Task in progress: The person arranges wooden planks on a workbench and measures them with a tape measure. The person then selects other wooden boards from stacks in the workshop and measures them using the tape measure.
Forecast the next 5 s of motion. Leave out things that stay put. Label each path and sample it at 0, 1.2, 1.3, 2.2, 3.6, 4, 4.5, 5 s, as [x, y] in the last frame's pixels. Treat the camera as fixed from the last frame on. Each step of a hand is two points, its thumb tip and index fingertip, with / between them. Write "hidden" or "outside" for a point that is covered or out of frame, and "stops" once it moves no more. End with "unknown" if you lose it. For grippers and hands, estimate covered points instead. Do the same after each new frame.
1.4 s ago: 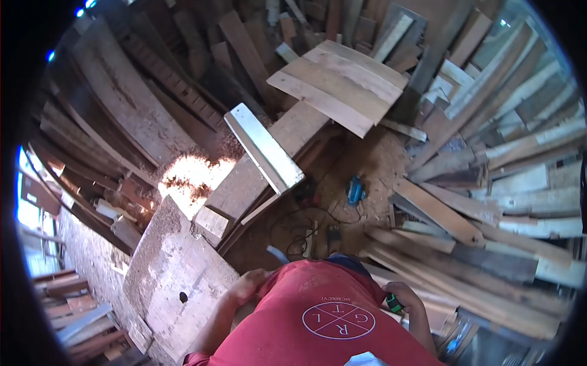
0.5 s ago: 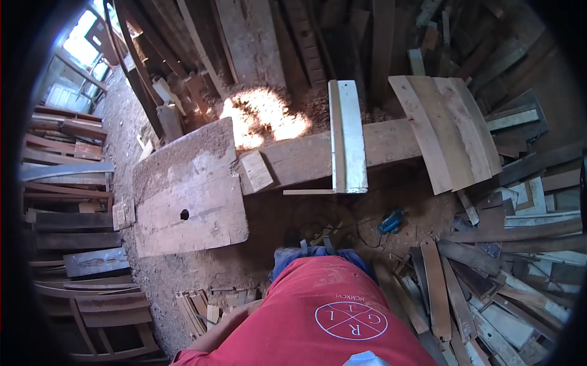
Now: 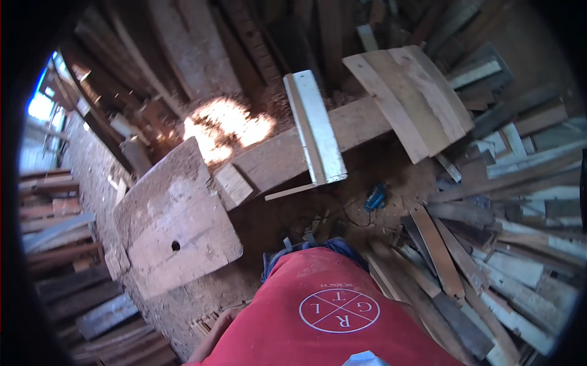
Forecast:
green and black tape measure: hidden [361, 207] [352, 184] [377, 148] [377, 124] [364, 131] [357, 134] [354, 136]
left hand: [257, 306]/[267, 304] [298, 197]/[298, 192] [335, 170]/[334, 163] [370, 154]/[369, 158] [382, 125]/[380, 126] [370, 132]/[368, 133] [364, 135]/[361, 137] [360, 135]/[358, 137]
right hand: [367, 313]/[363, 307] [363, 193]/[361, 187] [356, 167]/[355, 160] [444, 109]/[447, 108] [431, 158]/[432, 157] [428, 159]/[430, 160] [426, 194]/[427, 197] [421, 207]/[419, 207]

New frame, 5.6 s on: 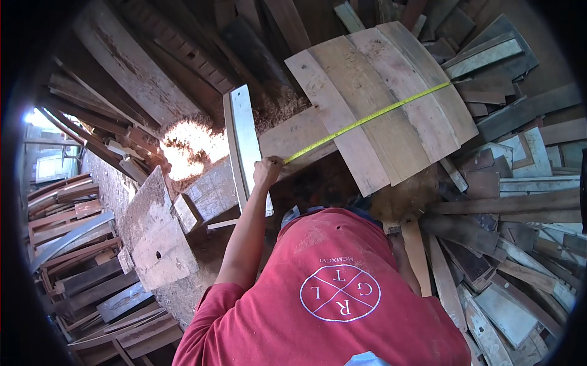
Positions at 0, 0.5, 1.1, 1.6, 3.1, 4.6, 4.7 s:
green and black tape measure: [277, 165] [274, 164] [275, 165] [275, 166] [290, 170] [392, 208] [384, 200]
narrow pale pinkish wooden plank: [340, 122] [340, 122] [340, 122] [340, 122] [340, 122] [310, 131] [297, 135]
left hand: [280, 162]/[281, 163] [278, 162]/[279, 163] [278, 163]/[280, 164] [279, 163]/[279, 164] [295, 170]/[294, 171] [306, 166]/[321, 172] [300, 170]/[316, 182]
right hand: [388, 235]/[387, 234] [384, 225]/[383, 224] [386, 228]/[382, 225] [385, 227]/[383, 224] [380, 194]/[378, 198] [397, 199]/[394, 193] [387, 191]/[385, 185]

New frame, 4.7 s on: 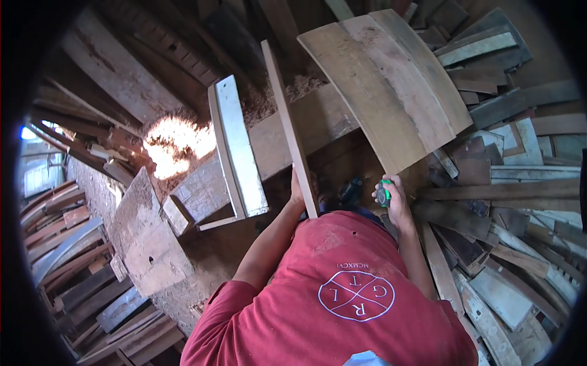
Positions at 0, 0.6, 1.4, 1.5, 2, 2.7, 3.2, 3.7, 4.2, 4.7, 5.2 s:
green and black tape measure: [383, 193] [327, 177] [319, 162] [316, 162] [311, 164] [311, 163] [314, 163] [329, 161] [382, 201] [387, 217] [390, 229]
narrow pale pinkish wooden plank: [290, 127] [287, 126] [290, 127] [290, 127] [285, 128] [288, 128] [289, 128] [293, 129] [314, 122] [332, 107] [332, 106]
left hand: [294, 164]/[311, 176] [296, 177]/[297, 172] [305, 175]/[290, 167] [309, 179]/[292, 167] [303, 182]/[289, 168] [307, 180]/[292, 167] [306, 179]/[293, 168] [300, 180]/[294, 172] [325, 166]/[305, 145] [333, 135]/[331, 117] [356, 137]/[355, 110]
right hand: [387, 184]/[384, 177] [320, 188]/[329, 157] [315, 161]/[315, 158] [313, 162]/[312, 160] [308, 165]/[308, 162] [309, 167]/[310, 166] [311, 167]/[312, 164] [323, 165]/[324, 163] [377, 195]/[379, 195] [388, 251]/[389, 252] [391, 226]/[390, 228]

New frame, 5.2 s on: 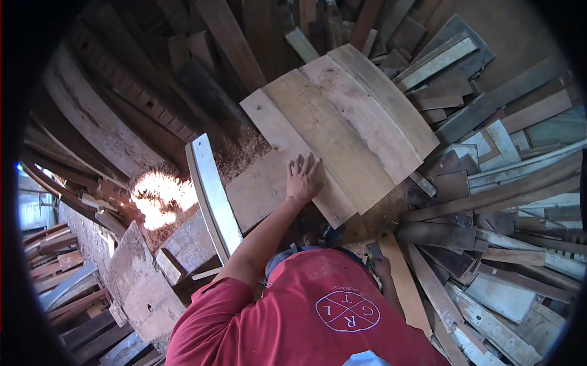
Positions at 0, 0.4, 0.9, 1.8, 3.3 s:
green and black tape measure: [371, 261] [369, 256] [367, 246] [361, 225] [361, 262]
left hand: [323, 184]/[319, 158] [321, 184]/[312, 155] [323, 183]/[316, 152] [281, 220]/[280, 205] [246, 230]/[240, 219]
right hand: [372, 258]/[371, 259] [366, 248]/[365, 250] [360, 276]/[361, 276] [360, 209]/[358, 209] [360, 245]/[359, 248]

